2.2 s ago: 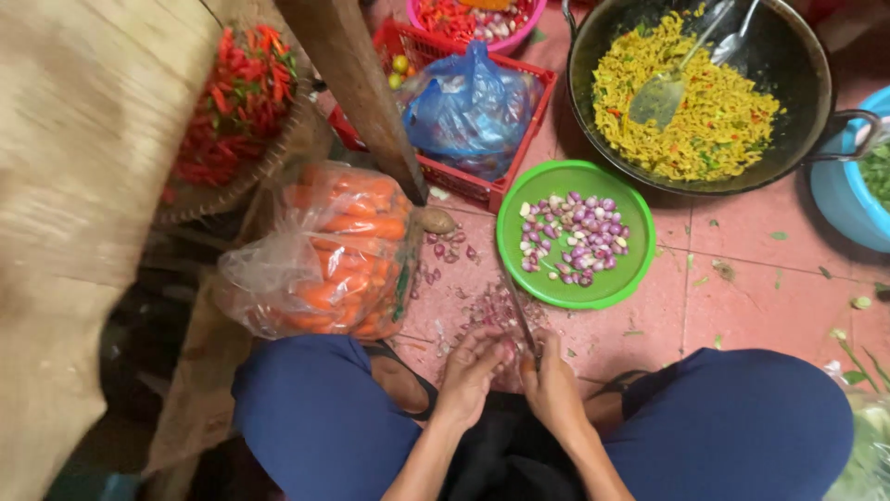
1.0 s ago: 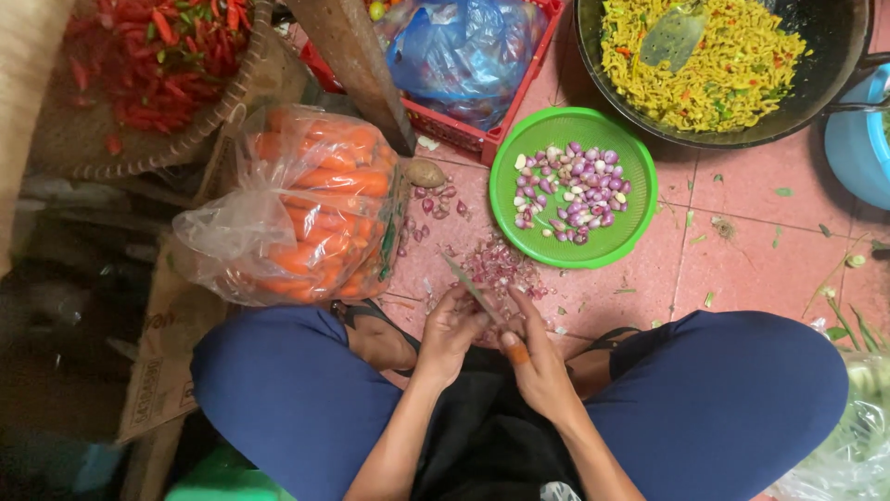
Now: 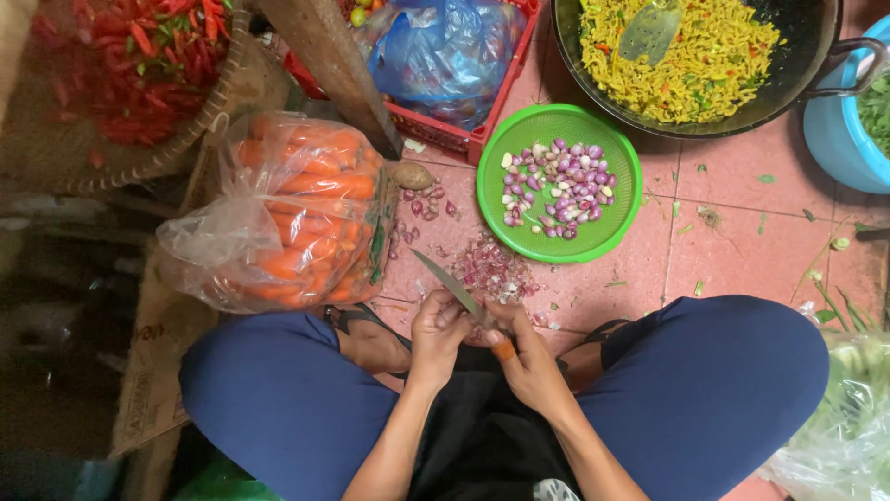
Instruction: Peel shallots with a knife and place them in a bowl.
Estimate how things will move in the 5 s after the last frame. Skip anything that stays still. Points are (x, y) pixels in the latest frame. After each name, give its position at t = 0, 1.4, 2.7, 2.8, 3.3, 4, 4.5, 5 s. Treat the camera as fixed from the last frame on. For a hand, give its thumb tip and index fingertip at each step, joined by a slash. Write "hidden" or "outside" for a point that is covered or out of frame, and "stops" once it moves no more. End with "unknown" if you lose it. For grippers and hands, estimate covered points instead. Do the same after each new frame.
kitchen knife with dark handle: (470, 305) (513, 292) (474, 301) (495, 306) (517, 286) (477, 305) (496, 308) (513, 293)
purple shallot: (470, 316) (460, 296) (475, 312) (474, 306) (474, 308) (469, 311) (479, 312) (484, 308)
left hand: (475, 314)/(467, 296) (450, 301)/(460, 282) (477, 314)/(480, 297) (476, 312)/(477, 294) (478, 314)/(473, 292) (475, 317)/(463, 294) (486, 323)/(477, 302) (481, 319)/(486, 294)
right hand: (491, 333)/(489, 305) (523, 313)/(517, 287) (494, 326)/(494, 301) (503, 324)/(493, 306) (523, 302)/(521, 283) (493, 335)/(498, 295) (494, 326)/(499, 304) (503, 330)/(498, 296)

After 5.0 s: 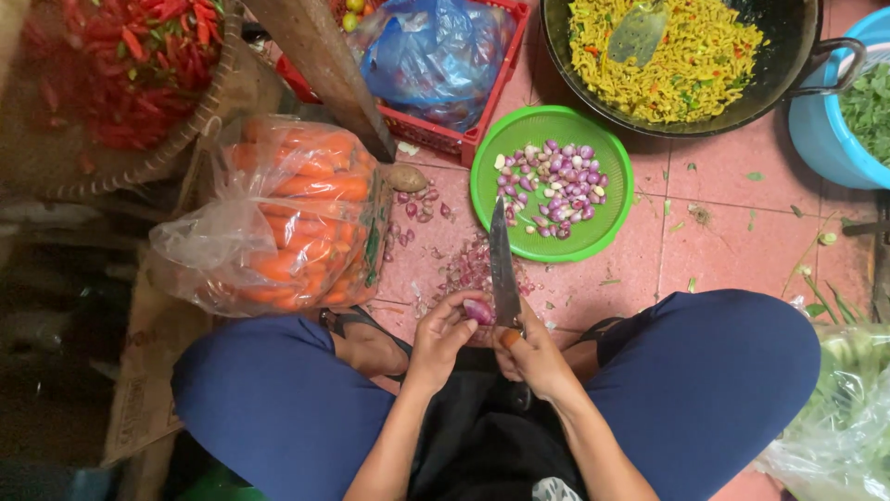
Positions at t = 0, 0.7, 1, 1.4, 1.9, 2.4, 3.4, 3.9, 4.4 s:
kitchen knife with dark handle: (506, 295) (497, 300) (500, 295) (492, 302) (467, 337) (465, 327) (473, 314) (511, 290) (473, 317)
purple shallot: (478, 310) (483, 327) (485, 334) (447, 307) (466, 322) (469, 319) (461, 315) (460, 307) (466, 314)
left hand: (475, 322)/(479, 296) (483, 335)/(486, 318) (484, 338)/(484, 322) (447, 323)/(444, 291) (469, 339)/(465, 307) (468, 332)/(463, 305) (468, 324)/(460, 304) (457, 315)/(447, 285) (472, 326)/(463, 292)
right hand: (497, 333)/(492, 298) (495, 329)/(502, 308) (498, 326)/(501, 307) (503, 324)/(492, 292) (487, 357)/(488, 316) (488, 351)/(489, 312) (493, 339)/(475, 318) (526, 303)/(504, 306) (494, 337)/(486, 300)

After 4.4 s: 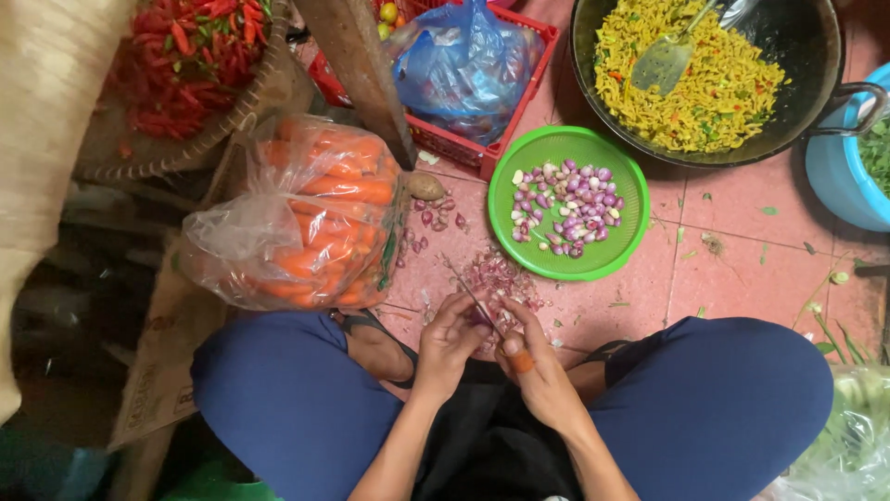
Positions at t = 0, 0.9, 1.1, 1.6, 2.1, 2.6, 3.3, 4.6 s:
kitchen knife with dark handle: (487, 319) (480, 312) (508, 299) (476, 315) (512, 289) (479, 313) (515, 291) (475, 311)
left hand: (484, 329)/(477, 295) (484, 328)/(476, 302) (481, 325)/(476, 296) (476, 321)/(477, 297) (480, 318)/(480, 292) (477, 319)/(481, 294) (467, 308)/(472, 290) (470, 323)/(470, 306)
right hand: (508, 340)/(500, 303) (501, 340)/(498, 310) (521, 320)/(507, 304) (495, 340)/(497, 305) (524, 306)/(506, 293) (495, 340)/(501, 297) (529, 311)/(509, 302) (491, 331)/(482, 309)

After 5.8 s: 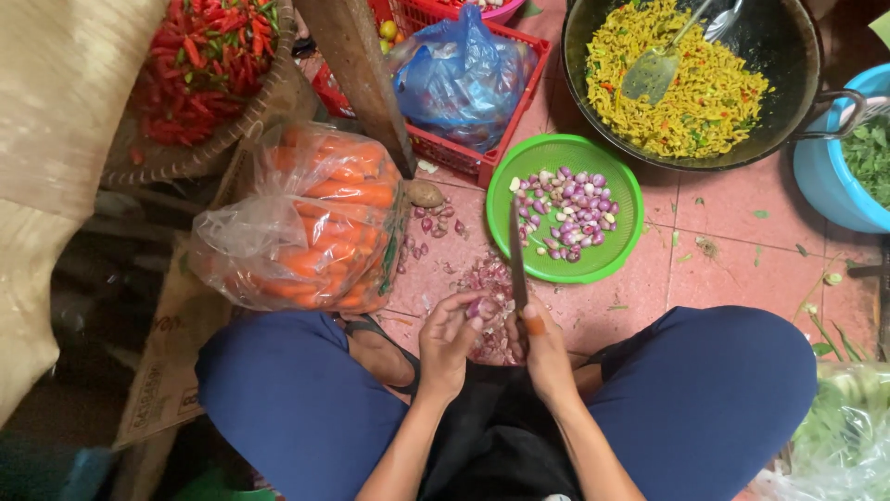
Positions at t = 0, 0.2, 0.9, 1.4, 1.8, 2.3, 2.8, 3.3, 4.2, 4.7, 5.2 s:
kitchen knife with dark handle: (520, 288) (502, 301) (529, 286) (512, 308) (545, 309) (513, 315) (485, 326) (494, 312) (510, 302) stops
purple shallot: (477, 309) (477, 305) (479, 304) (476, 302) (476, 300) (461, 295) (495, 314) (488, 321) (489, 310) stops
left hand: (479, 320)/(476, 297) (474, 317)/(468, 294) (476, 319)/(467, 301) (481, 316)/(474, 288) (480, 320)/(470, 291) (462, 305)/(454, 284) (486, 326)/(486, 307) (487, 329)/(487, 312) (489, 328)/(485, 302) (482, 313)/(481, 291) (486, 319)/(485, 297)
right hand: (527, 309)/(511, 311) (514, 319)/(515, 295) (536, 303)/(522, 300) (522, 320)/(527, 286) (523, 323)/(519, 330) (529, 334)/(551, 292) (495, 345)/(515, 293) (506, 333)/(514, 306) (530, 316)/(497, 309) (531, 318)/(506, 298) (529, 317)/(500, 309)

